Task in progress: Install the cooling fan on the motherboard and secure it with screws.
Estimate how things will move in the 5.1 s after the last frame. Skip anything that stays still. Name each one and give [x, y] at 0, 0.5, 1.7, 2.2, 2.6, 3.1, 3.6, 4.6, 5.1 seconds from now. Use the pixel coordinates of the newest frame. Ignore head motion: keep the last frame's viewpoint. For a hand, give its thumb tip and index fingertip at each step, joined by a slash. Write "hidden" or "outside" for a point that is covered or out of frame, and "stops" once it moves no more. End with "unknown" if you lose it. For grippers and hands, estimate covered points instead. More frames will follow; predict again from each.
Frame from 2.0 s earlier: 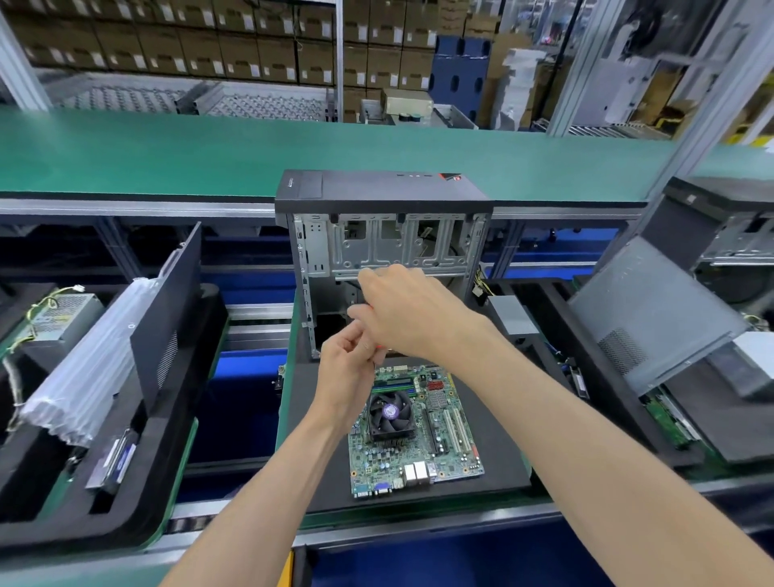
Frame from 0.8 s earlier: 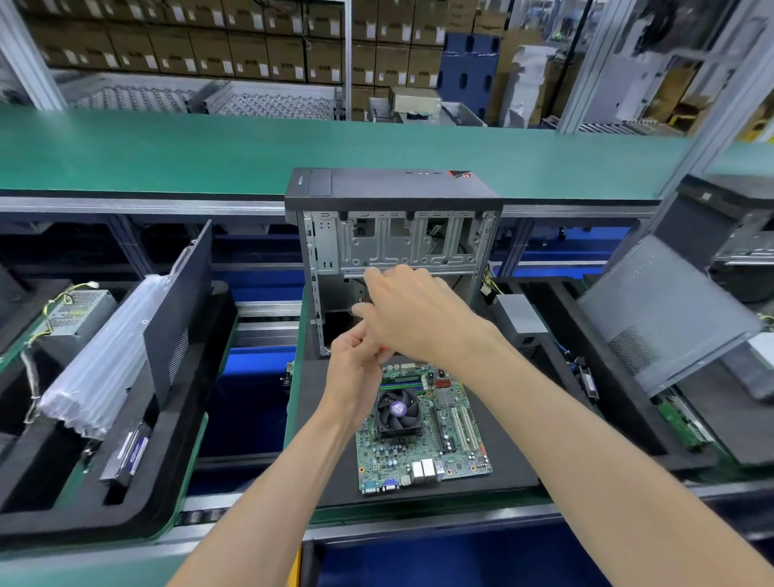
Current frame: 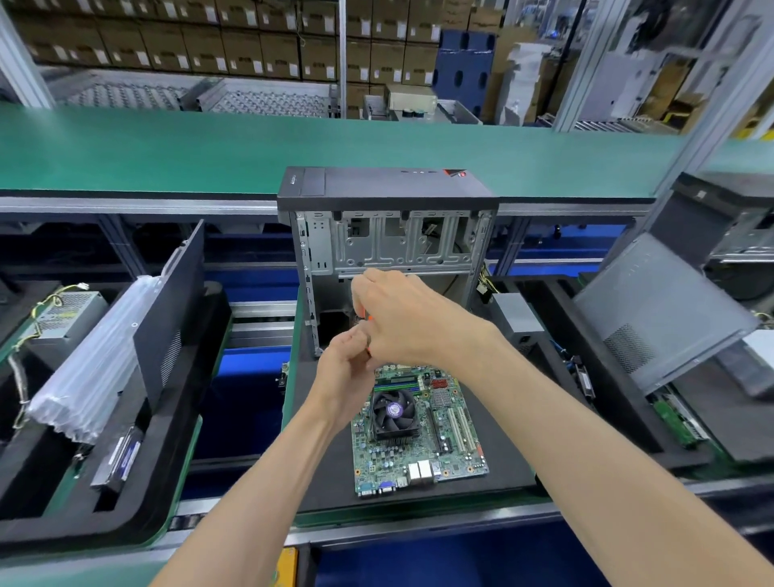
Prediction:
left hand: [372, 341]/[382, 340] [378, 339]/[388, 333] [370, 347]/[373, 348] [385, 342]/[393, 341] [389, 354]/[396, 342] [367, 363]/[362, 351] [388, 347]/[389, 336] [382, 363]/[389, 353] [377, 377]/[384, 373]
right hand: [364, 333]/[369, 310] [364, 324]/[372, 307] [363, 335]/[367, 312] [367, 314]/[378, 302] [364, 313]/[375, 303] [353, 324]/[372, 308] [370, 334]/[371, 312] [352, 350]/[376, 318] [355, 332]/[353, 315]

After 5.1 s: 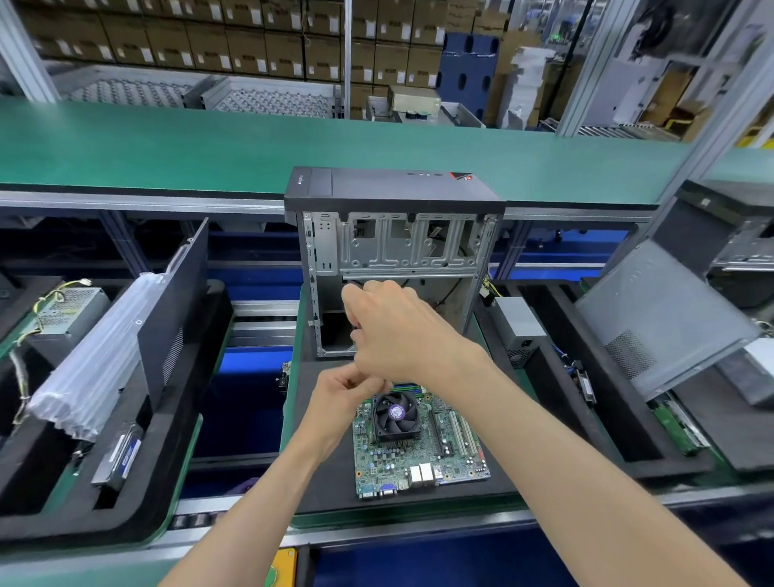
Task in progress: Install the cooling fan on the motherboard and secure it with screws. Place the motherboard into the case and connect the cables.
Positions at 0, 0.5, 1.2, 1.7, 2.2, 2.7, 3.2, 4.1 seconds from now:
orange-handled screwdriver: hidden [360, 319] [463, 284] [562, 349] [553, 333] [558, 322] [549, 328] [549, 328]
left hand: [382, 379]/[388, 375] [376, 428]/[376, 429] [381, 330]/[385, 333] [429, 369]/[423, 352] [424, 374]/[416, 359] [420, 378]/[413, 363] [377, 368]/[358, 374] [407, 394]/[370, 371]
right hand: [362, 334]/[361, 318] [378, 321]/[377, 307] [460, 365]/[469, 376] [526, 402]/[515, 401] [510, 383]/[507, 385] [502, 376]/[504, 379] [460, 397]/[469, 395] [460, 390]/[474, 390]

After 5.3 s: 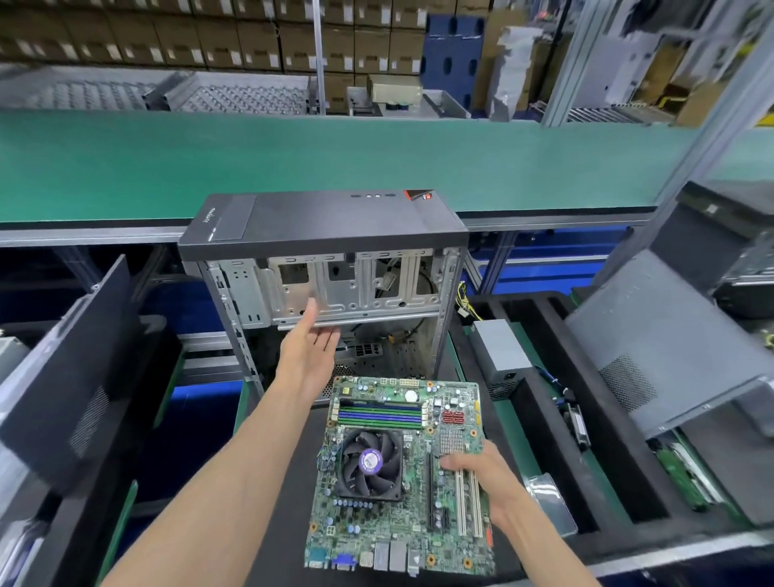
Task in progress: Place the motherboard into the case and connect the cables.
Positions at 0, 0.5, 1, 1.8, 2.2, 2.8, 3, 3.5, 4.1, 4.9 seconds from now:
green motherboard with cooling fan: [403, 472] [415, 468] [407, 469] [411, 488] [401, 477] [360, 464] [350, 443] [343, 441] [348, 434] [354, 417]
open computer case: [333, 300] [330, 296] [328, 297] [330, 364] [331, 375] [335, 384] stops
left hand: [320, 300]/[320, 311] [320, 291]/[326, 292] [324, 291]/[325, 296] [317, 318]/[316, 328] [311, 340]/[314, 346] [322, 351]/[308, 387] [306, 339]/[293, 351] [312, 366]/[300, 378] [310, 362]/[292, 370] [328, 362]/[319, 361]
right hand: [438, 461]/[457, 429] [446, 454]/[468, 427] [443, 455]/[463, 418] [452, 472]/[479, 426] [437, 460]/[456, 423] [394, 420]/[426, 390] [387, 402]/[415, 384] [375, 410]/[386, 400] [381, 410]/[396, 396] [376, 370]/[379, 352]

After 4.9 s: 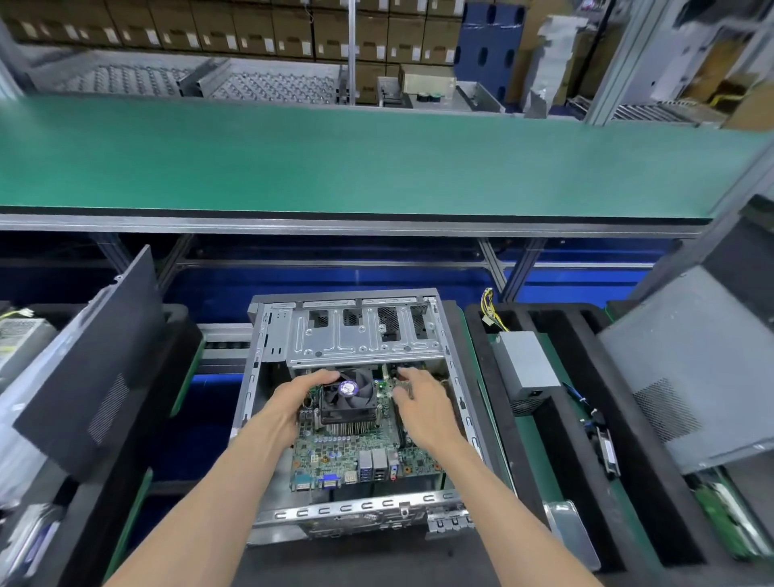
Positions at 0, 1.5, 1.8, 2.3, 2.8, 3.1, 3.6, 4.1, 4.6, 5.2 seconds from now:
left hand: [346, 373]/[337, 368] [286, 442]/[305, 443] [303, 486]/[307, 480] [310, 493]/[315, 486] [312, 452]/[315, 452] [310, 436]/[321, 433] [295, 427]/[308, 428] [298, 427]/[308, 424] [303, 429]/[313, 424] [304, 433]/[319, 429]
right hand: [395, 384]/[399, 364] [351, 450]/[359, 384] [363, 444]/[363, 380] [368, 437]/[368, 377] [370, 436]/[369, 378] [371, 436]/[367, 379] [370, 437]/[366, 379] [371, 430]/[363, 377] stops

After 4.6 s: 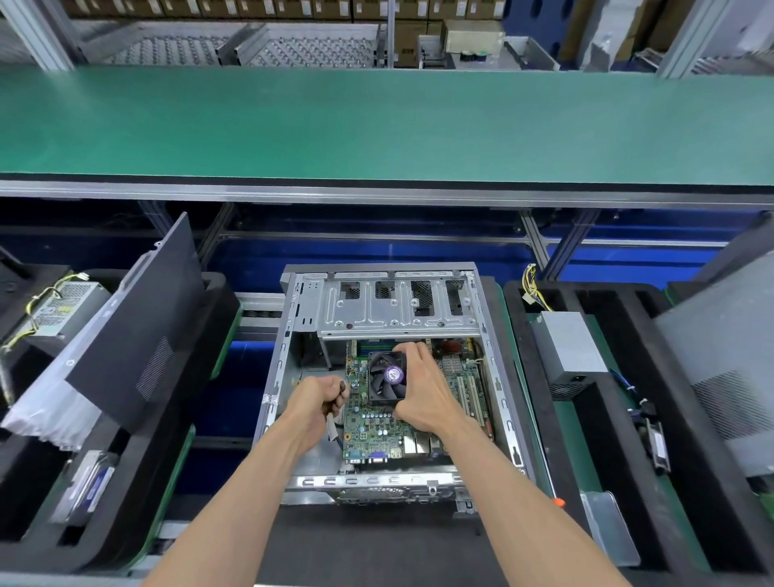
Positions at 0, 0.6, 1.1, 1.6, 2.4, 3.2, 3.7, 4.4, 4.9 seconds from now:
black cable with white connector: [337, 441] [341, 446] [345, 460] stops
left hand: [333, 400]/[343, 395] [334, 404]/[349, 401] [344, 399]/[348, 415] [358, 416]/[349, 432] [344, 419]/[330, 430] [344, 425]/[334, 440] [353, 427]/[344, 437] [343, 430]/[338, 429] [346, 428]/[341, 426]
right hand: [404, 404]/[396, 351] [403, 401]/[395, 348] [400, 401]/[395, 347] [396, 402]/[393, 348] [390, 406]/[390, 350] stops

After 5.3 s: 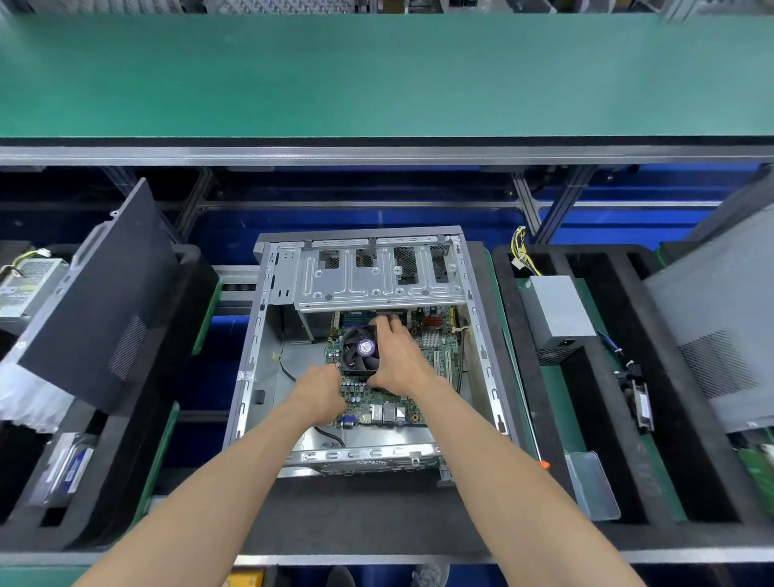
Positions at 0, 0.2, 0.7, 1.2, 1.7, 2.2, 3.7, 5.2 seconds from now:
thin black cable: [285, 369] [285, 369] [285, 369] [285, 369] [285, 369] [285, 369] [314, 347] [322, 354]
left hand: [332, 400]/[328, 397] [331, 396]/[332, 392] [333, 402]/[322, 407] [334, 410]/[325, 401] [344, 408]/[325, 405] [305, 379]/[315, 373] [296, 330]/[301, 349] [313, 345]/[306, 371]

